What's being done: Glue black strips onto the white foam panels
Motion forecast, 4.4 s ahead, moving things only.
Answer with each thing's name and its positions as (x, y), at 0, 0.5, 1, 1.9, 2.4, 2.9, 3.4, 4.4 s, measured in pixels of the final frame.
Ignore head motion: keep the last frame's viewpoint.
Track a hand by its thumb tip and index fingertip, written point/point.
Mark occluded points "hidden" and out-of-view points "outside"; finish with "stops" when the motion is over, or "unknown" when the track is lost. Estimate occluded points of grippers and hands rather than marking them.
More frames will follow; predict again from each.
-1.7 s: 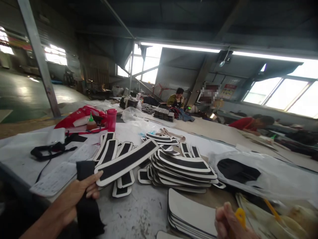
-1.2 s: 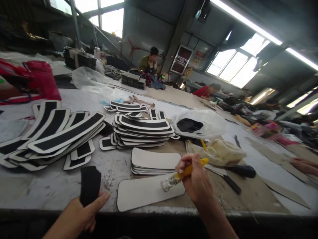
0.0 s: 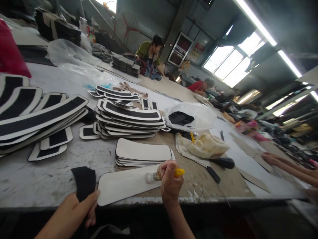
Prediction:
yellow-handled glue brush: (164, 175) (183, 173) (120, 202) (164, 178) (110, 215) (123, 214) (173, 199) (118, 177)
bundle of black strips: (85, 186) (86, 184) (88, 182) (84, 185) (69, 200) (66, 210) (51, 211) (86, 176)
white foam panel: (135, 184) (136, 183) (136, 181) (131, 187) (130, 199) (130, 199) (130, 199) (131, 182)
black strip: hidden hidden hidden hidden hidden (98, 201) (160, 194) (132, 188)
right hand: (172, 163)/(164, 170) (183, 166)/(176, 172) (116, 196)/(104, 203) (170, 165)/(160, 172) (78, 206)/(95, 202) (113, 187)/(118, 197) (152, 180)/(155, 186) (109, 187)/(119, 187)

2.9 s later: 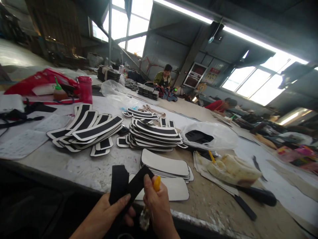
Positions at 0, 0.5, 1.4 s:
yellow-handled glue brush: (151, 201) (190, 200) (144, 178)
bundle of black strips: (118, 186) (104, 189) (124, 171)
white foam panel: (161, 188) (161, 188) (157, 178)
black strip: (135, 187) (180, 194) (155, 189)
left hand: (134, 191)/(134, 212) (120, 192)/(120, 201) (135, 180)/(126, 194)
right hand: (145, 178)/(147, 189) (173, 181)/(175, 189) (137, 185)/(146, 186)

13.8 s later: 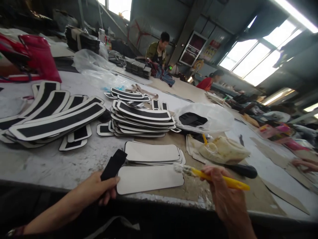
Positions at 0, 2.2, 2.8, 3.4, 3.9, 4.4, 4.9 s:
yellow-handled glue brush: (210, 177) (216, 185) (122, 212) (132, 222) (192, 201) (132, 173) (130, 174)
bundle of black strips: (113, 168) (101, 162) (98, 190) (97, 192) (79, 201) (101, 169) (106, 167)
white foam panel: (151, 179) (144, 188) (144, 188) (144, 188) (144, 188) (143, 180) (145, 179)
black strip: hidden hidden hidden (116, 193) (179, 186) (131, 184) (134, 183)
left hand: (122, 178)/(115, 196) (110, 174)/(99, 187) (110, 203)/(110, 230) (112, 205)/(117, 215) (98, 214)/(96, 223) (114, 179)/(106, 190) (117, 178)/(106, 193)
right hand: (213, 169)/(207, 173) (219, 175)/(210, 186) (100, 191)/(114, 192) (122, 188)/(131, 195) (172, 177)/(176, 185) (126, 177)/(127, 179) (125, 180)/(128, 178)

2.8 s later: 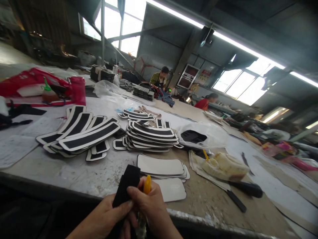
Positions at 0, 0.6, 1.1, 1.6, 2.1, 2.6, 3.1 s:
yellow-handled glue brush: (145, 206) (151, 215) (197, 200) (145, 182) (143, 183) (182, 186) (177, 183)
bundle of black strips: (126, 188) (126, 190) (108, 199) (121, 176) (125, 175) (121, 178) (123, 179)
white foam panel: (161, 190) (161, 190) (161, 190) (155, 188) (157, 187) (152, 190) (152, 190)
black strip: hidden (138, 192) (186, 188) (145, 191) (147, 191) (151, 191) (151, 190)
left hand: (137, 197)/(136, 221) (138, 198)/(139, 212) (125, 209)/(120, 222) (132, 185)/(125, 196) (133, 185)/(125, 198) (131, 186)/(118, 206) (132, 187)/(120, 205)
right hand: (129, 188)/(137, 192) (143, 187)/(148, 196) (180, 180)/(184, 189) (140, 186)/(140, 187) (139, 188)/(141, 187) (178, 185)/(179, 189) (174, 183)/(176, 185)

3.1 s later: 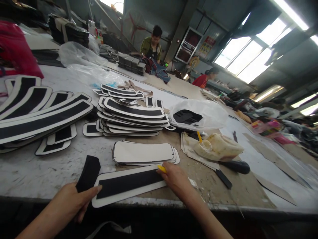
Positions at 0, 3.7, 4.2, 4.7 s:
yellow-handled glue brush: (164, 170) (171, 168) (167, 170) (165, 152)
bundle of black strips: (88, 176) hidden hidden (79, 152)
white foam panel: (130, 184) (81, 181) (49, 142) (24, 111)
black strip: (130, 183) (73, 182) (44, 140) (24, 111)
right hand: (160, 171)/(163, 172) (153, 161)/(155, 171) (159, 149)/(153, 161) (182, 134)/(169, 141)

